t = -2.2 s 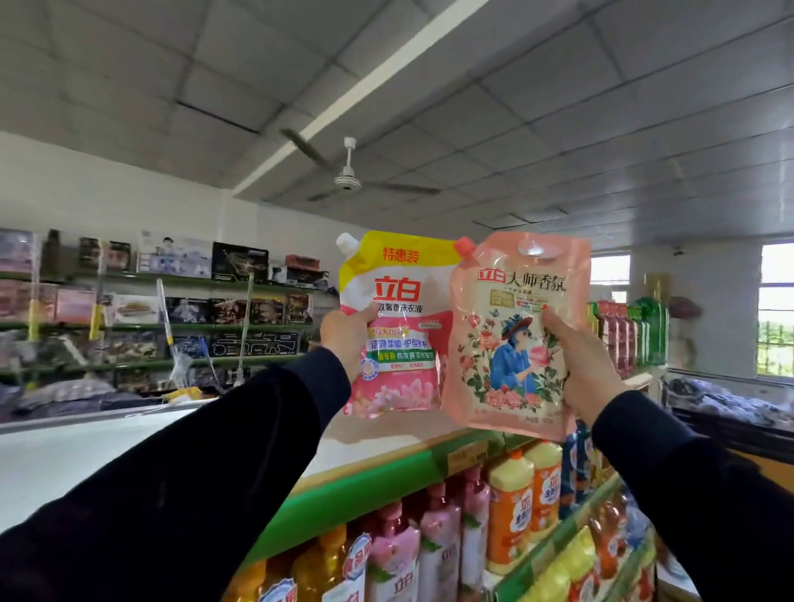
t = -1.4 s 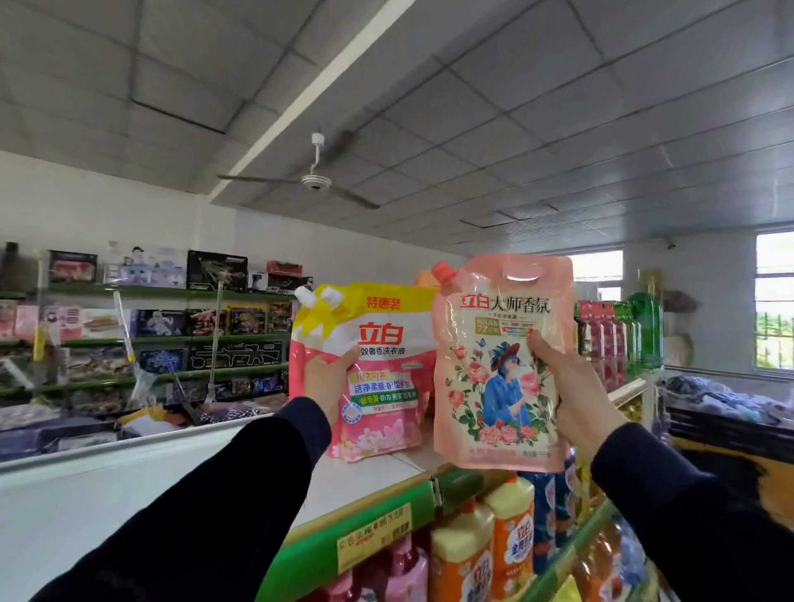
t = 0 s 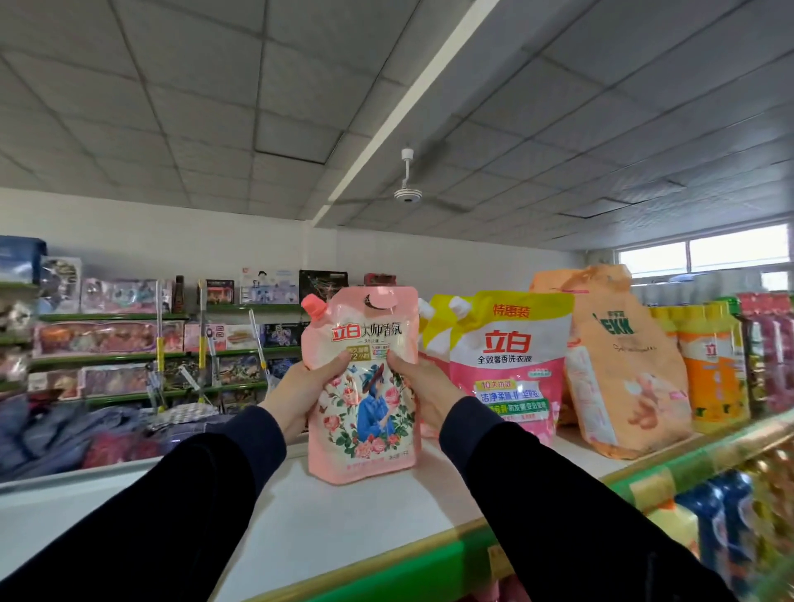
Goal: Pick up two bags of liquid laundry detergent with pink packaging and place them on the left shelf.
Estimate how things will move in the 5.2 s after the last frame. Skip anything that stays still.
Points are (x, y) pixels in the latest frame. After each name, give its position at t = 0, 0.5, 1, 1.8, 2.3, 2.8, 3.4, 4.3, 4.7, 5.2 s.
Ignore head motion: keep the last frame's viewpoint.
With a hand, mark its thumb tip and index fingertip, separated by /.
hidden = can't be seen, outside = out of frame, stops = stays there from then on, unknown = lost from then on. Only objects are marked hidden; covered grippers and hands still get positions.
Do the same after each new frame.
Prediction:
left hand: (354, 357)/(353, 360) (351, 362)/(321, 354) (387, 362)/(330, 311) outside unknown
right hand: (382, 355)/(383, 359) (395, 361)/(399, 373) (449, 382)/(450, 381) unknown

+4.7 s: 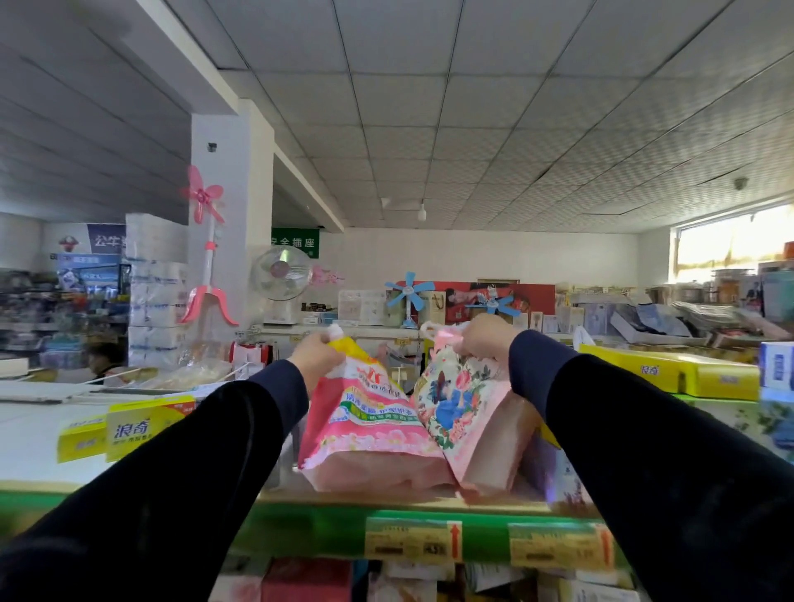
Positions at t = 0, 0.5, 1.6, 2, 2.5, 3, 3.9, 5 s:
pink and yellow detergent pouch: (368, 420) (323, 379) (258, 319) outside hidden hidden hidden hidden
pink floral detergent pouch: (469, 407) (436, 370) (417, 342) (58, 396) hidden hidden hidden hidden
left hand: (336, 363)/(344, 354) (288, 306)/(290, 291) (227, 301)/(218, 301) outside unknown
right hand: (457, 346)/(466, 344) (461, 334)/(454, 340) (432, 305)/(432, 316) (118, 327)/(120, 336) unknown

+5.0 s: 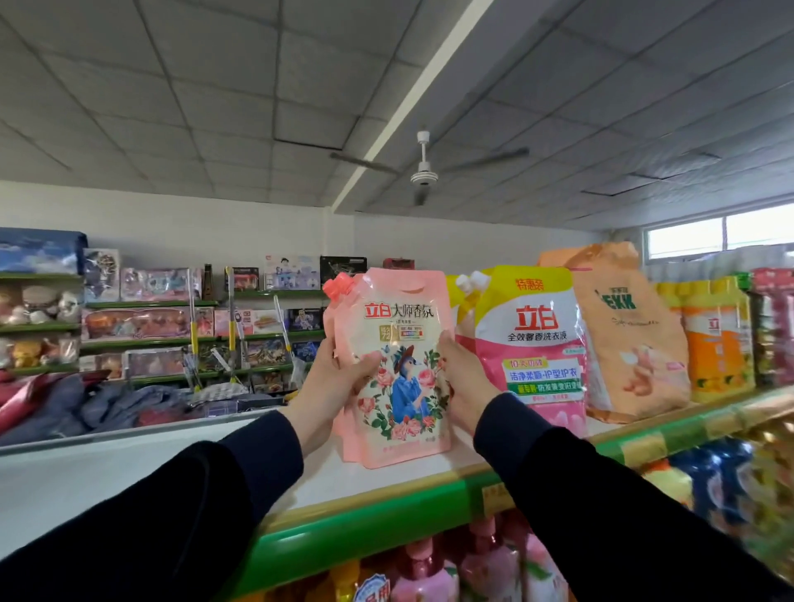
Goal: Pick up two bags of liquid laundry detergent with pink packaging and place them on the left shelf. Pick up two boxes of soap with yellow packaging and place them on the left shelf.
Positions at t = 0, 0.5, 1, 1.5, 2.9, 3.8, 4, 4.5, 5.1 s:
left hand: (383, 358)/(364, 337) (392, 369)/(372, 345) (388, 345)/(374, 330) (379, 309)/(367, 293) (600, 396)/(566, 344) unknown
right hand: (442, 332)/(421, 343) (439, 351)/(457, 350) (440, 355)/(442, 337) (448, 340)/(467, 314) (646, 404)/(668, 363) unknown

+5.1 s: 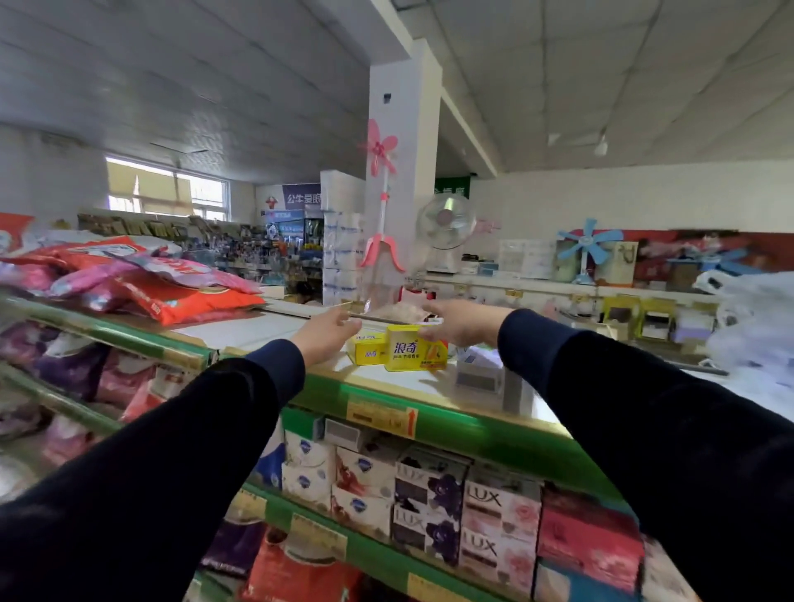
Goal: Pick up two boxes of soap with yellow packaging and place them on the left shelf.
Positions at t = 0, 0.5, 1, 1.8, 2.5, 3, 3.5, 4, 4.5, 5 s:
yellow soap box: (368, 349) (374, 340) (366, 338) outside hidden hidden hidden hidden hidden hidden
yellow soap box: (416, 349) (415, 352) (411, 348) outside hidden hidden hidden hidden hidden hidden
left hand: (361, 319)/(349, 315) (375, 345)/(363, 321) (365, 337)/(360, 323) outside unknown
right hand: (417, 331)/(424, 304) (431, 349)/(428, 329) (425, 344)/(425, 330) outside/(17, 471) unknown

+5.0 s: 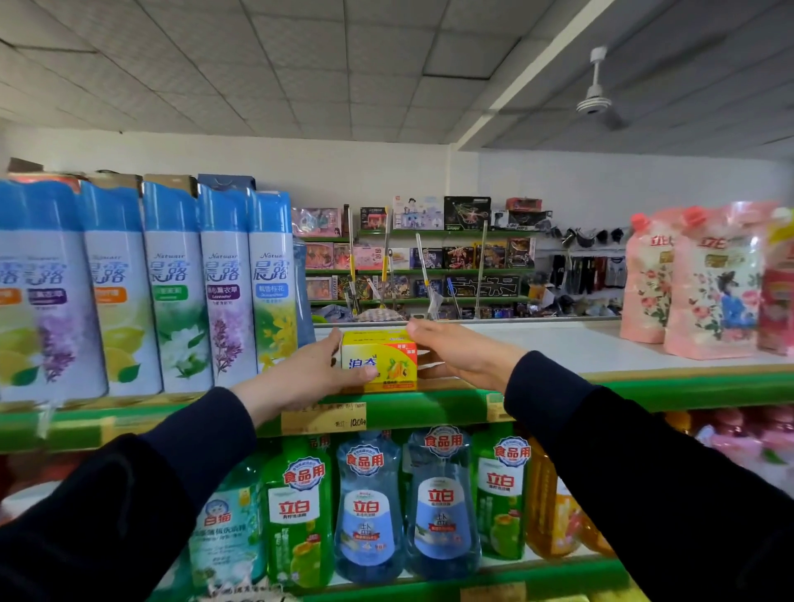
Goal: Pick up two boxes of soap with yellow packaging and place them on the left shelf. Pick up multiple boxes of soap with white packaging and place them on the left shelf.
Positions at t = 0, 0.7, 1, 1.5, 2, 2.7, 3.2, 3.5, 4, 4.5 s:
left hand: (381, 369)/(340, 322) (619, 432)/(603, 347) outside unknown
right hand: (406, 327)/(406, 324) (647, 422)/(658, 376) outside unknown

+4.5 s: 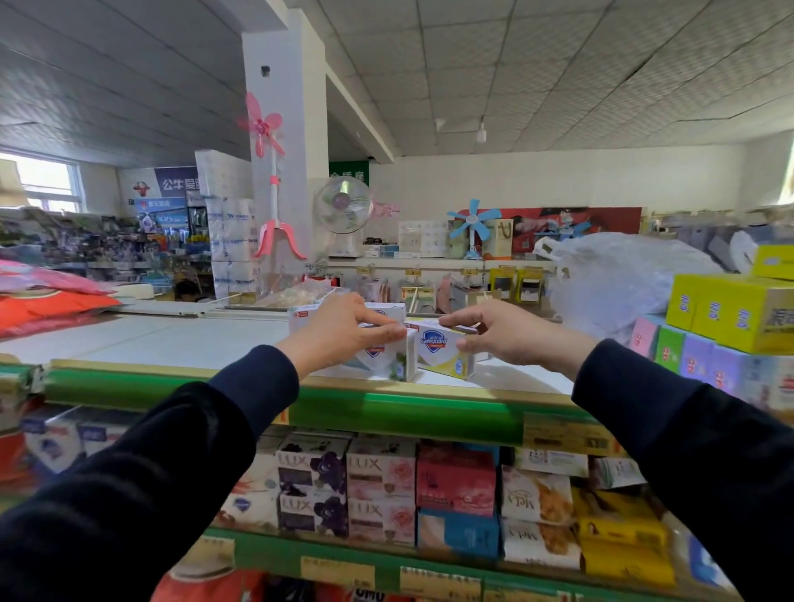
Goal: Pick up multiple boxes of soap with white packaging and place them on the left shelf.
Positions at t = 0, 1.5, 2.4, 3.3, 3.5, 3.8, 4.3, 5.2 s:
white and green soap box: (378, 354) outside hidden hidden hidden hidden hidden hidden
white and yellow soap box: (444, 350) outside hidden hidden hidden hidden hidden hidden
left hand: (405, 327)/(402, 323) outside unknown
right hand: (454, 341)/(436, 317) outside unknown

